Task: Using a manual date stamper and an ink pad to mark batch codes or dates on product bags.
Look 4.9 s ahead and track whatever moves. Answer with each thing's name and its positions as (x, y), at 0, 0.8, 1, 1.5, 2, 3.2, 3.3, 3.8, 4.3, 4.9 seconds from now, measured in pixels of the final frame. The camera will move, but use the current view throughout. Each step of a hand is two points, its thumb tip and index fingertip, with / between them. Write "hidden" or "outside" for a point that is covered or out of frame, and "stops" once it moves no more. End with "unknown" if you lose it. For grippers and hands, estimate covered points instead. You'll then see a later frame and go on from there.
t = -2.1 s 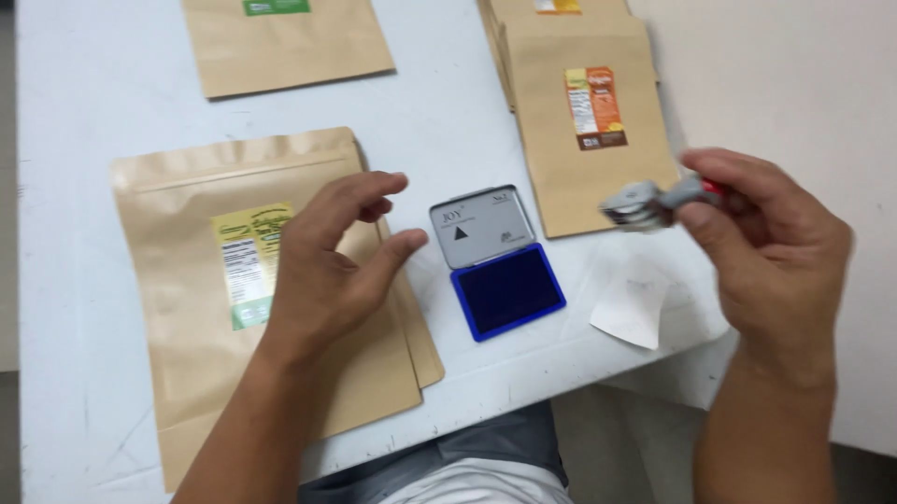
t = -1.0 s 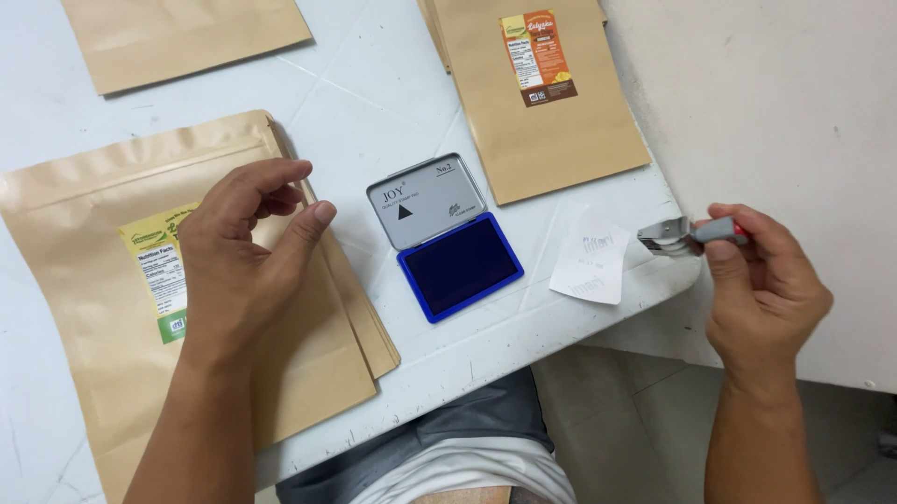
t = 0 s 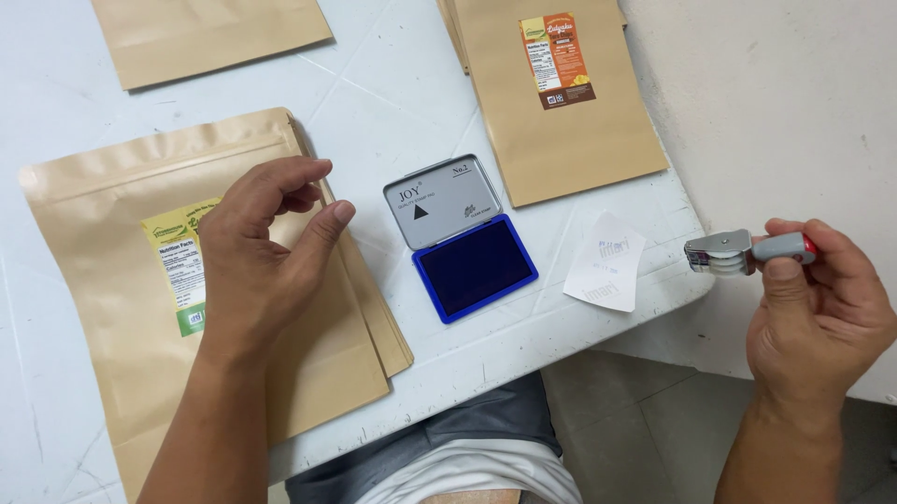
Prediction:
gray date stamper with red-tipped handle: (746, 252) (742, 263) (748, 266) (646, 261) (374, 223) (340, 221) (342, 220) (331, 216) (343, 223) (344, 228)
left hand: (342, 203)/(328, 172) (341, 203)/(325, 174) (341, 202)/(326, 174) (378, 229)/(355, 183) (370, 270)/(340, 190) (338, 251)/(308, 205) (340, 251)/(311, 204) (322, 247)/(302, 199) (331, 253)/(312, 209) (337, 254)/(315, 211)
right hand: (775, 252)/(809, 226) (783, 254)/(802, 219) (793, 254)/(808, 220) (674, 233)/(648, 211) (390, 197)/(371, 199) (369, 185)/(352, 221) (372, 187)/(354, 221) (372, 200)/(346, 233) (373, 207)/(355, 233) (367, 203)/(346, 229)

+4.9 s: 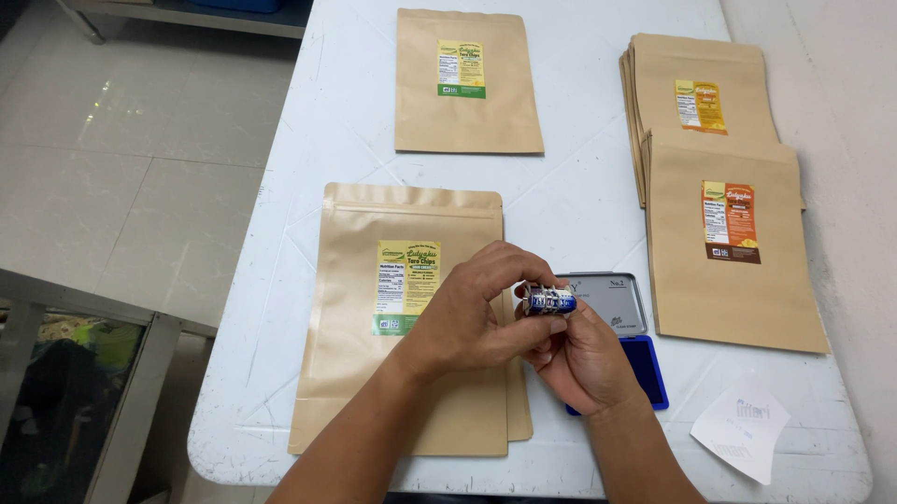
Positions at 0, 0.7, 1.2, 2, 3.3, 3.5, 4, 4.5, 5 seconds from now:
gray date stamper with red-tipped handle: (548, 301) (547, 303) (552, 306) (562, 313) (557, 301) (557, 299) (559, 298) (635, 373) (807, 414)
left hand: (558, 321)/(555, 284) (565, 327)/(557, 285) (568, 333)/(567, 289) (545, 325)/(569, 294) (557, 320)/(560, 287) (556, 318)/(559, 286) (553, 320)/(562, 276) (536, 281)/(538, 235) (540, 283)/(546, 244)
right hand: (556, 285)/(532, 299) (556, 290)/(537, 298) (562, 287)/(542, 292) (574, 282)/(553, 292) (560, 285)/(547, 293) (559, 284)/(545, 294) (583, 281)/(557, 281) (655, 380)/(650, 353) (838, 426)/(832, 401)

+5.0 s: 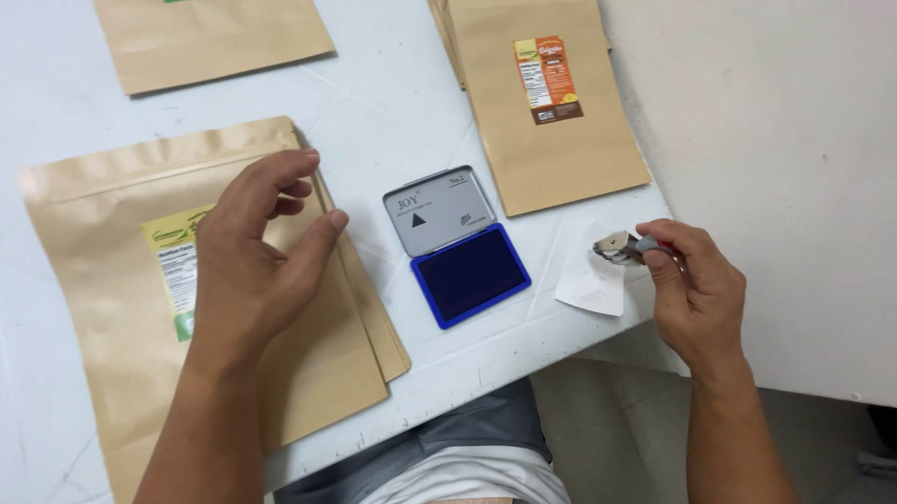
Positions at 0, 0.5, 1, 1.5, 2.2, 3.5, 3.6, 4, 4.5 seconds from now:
gray date stamper with red-tipped handle: (628, 249) (617, 266) (729, 240) (553, 230) (370, 213) (370, 241) (371, 242) (412, 221) (752, 260)
left hand: (332, 214)/(315, 165) (339, 214)/(321, 169) (340, 212)/(323, 172) (386, 249)/(374, 211) (363, 251)/(338, 207) (374, 266)/(355, 227) (376, 266)/(355, 228) (388, 288)/(349, 194) (395, 242)/(368, 206)
right hand: (652, 250)/(644, 230) (639, 266)/(631, 249) (760, 243)/(773, 223) (582, 232)/(586, 205) (401, 233)/(403, 201) (376, 259)/(369, 218) (376, 260)/(369, 218) (396, 256)/(402, 215) (739, 294)/(736, 274)

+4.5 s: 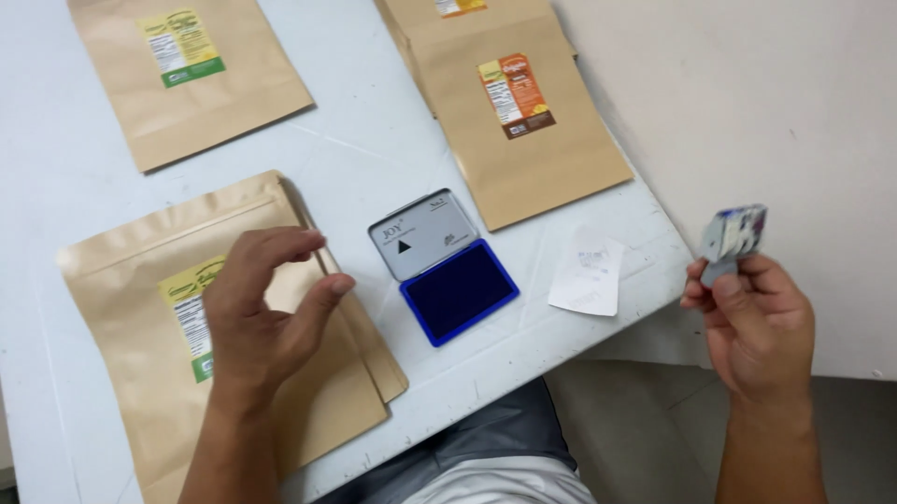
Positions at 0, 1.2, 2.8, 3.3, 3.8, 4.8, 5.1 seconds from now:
gray date stamper with red-tipped handle: (730, 242) (670, 342) hidden hidden hidden (461, 283) (458, 278)
kraft pouch with yellow-green label: (221, 340) (221, 340) (221, 340) (221, 340) (221, 340) (288, 318) (275, 319)
left hand: (349, 271)/(320, 243) (575, 302)/(572, 281) unknown
right hand: (721, 278)/(718, 258) (635, 341)/(637, 341) unknown

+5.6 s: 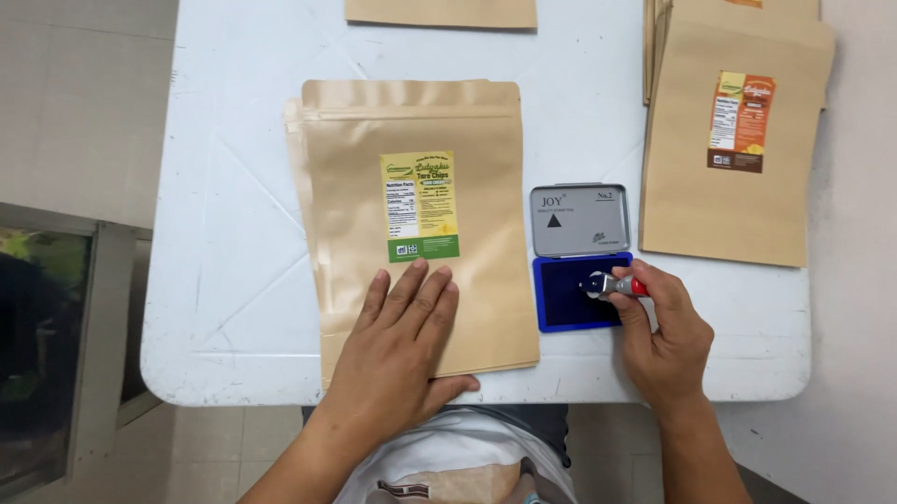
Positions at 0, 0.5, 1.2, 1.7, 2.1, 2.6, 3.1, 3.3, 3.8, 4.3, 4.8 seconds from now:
gray date stamper with red-tipped handle: (612, 286) (621, 293) (498, 235) (374, 211) (371, 212) (367, 212) (362, 218) (379, 214) (512, 331) (494, 355) (502, 367)
kraft pouch with yellow-green label: (421, 230) (404, 218) (404, 219) (404, 219) (404, 219) (404, 219) (404, 219) (404, 219) (404, 219) (405, 227) (398, 239)
left hand: (483, 387)/(455, 285) (461, 370)/(435, 278) (465, 372)/(421, 274) (462, 361)/(418, 270) (462, 361)/(419, 269) (461, 361)/(417, 267) (433, 371)/(414, 298) (422, 371)/(392, 293) (317, 317)/(290, 278) (311, 319)/(285, 285) (308, 329)/(276, 300)
right hand: (620, 295)/(631, 268) (627, 303)/(641, 273) (509, 247)/(522, 203) (396, 216)/(379, 183) (390, 218)/(372, 185) (384, 218)/(367, 185) (377, 223)/(363, 194) (402, 218)/(396, 181) (524, 339)/(535, 288) (506, 368)/(518, 310) (512, 380)/(520, 327)

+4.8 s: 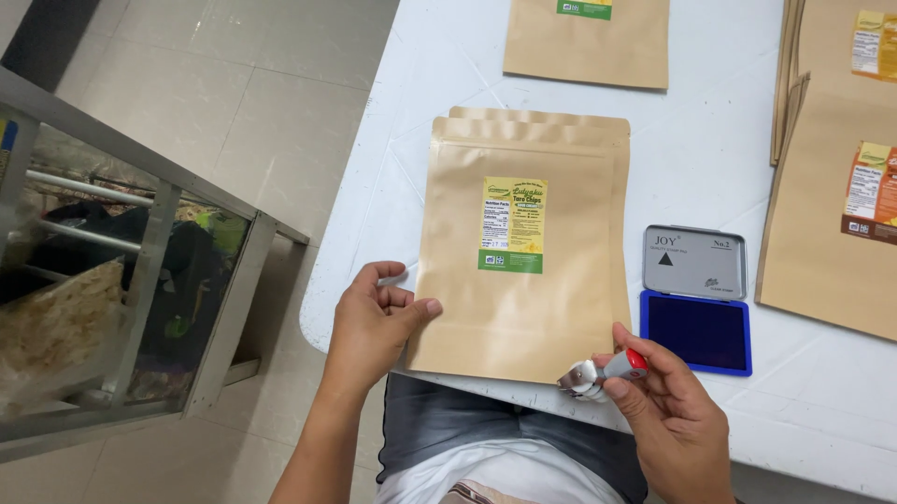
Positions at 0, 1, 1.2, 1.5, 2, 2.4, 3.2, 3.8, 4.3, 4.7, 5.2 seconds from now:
gray date stamper with red-tipped handle: (600, 374) (709, 367) (749, 364) (766, 338) (701, 306) (529, 220) (496, 218) (498, 214) (723, 310) (759, 384) (620, 398)
kraft pouch with yellow-green label: (513, 248) outside (535, 37) stops
left hand: (435, 303)/(409, 277) outside (435, 43)/(421, 35) (466, 274)/(475, 246) (536, 378)/(525, 319) (536, 377)/(522, 321) (536, 374)/(520, 317) (534, 378)/(521, 318) (522, 379)/(521, 317) stops
right hand: (609, 386)/(623, 340) (725, 384)/(743, 341) (757, 377)/(788, 338) (770, 354)/(810, 324) (706, 315)/(734, 284) (540, 229)/(544, 193) (507, 223)/(501, 195) (509, 223)/(509, 194) (731, 318)/(775, 277) (765, 391)/(793, 352) (631, 407)/(635, 359)

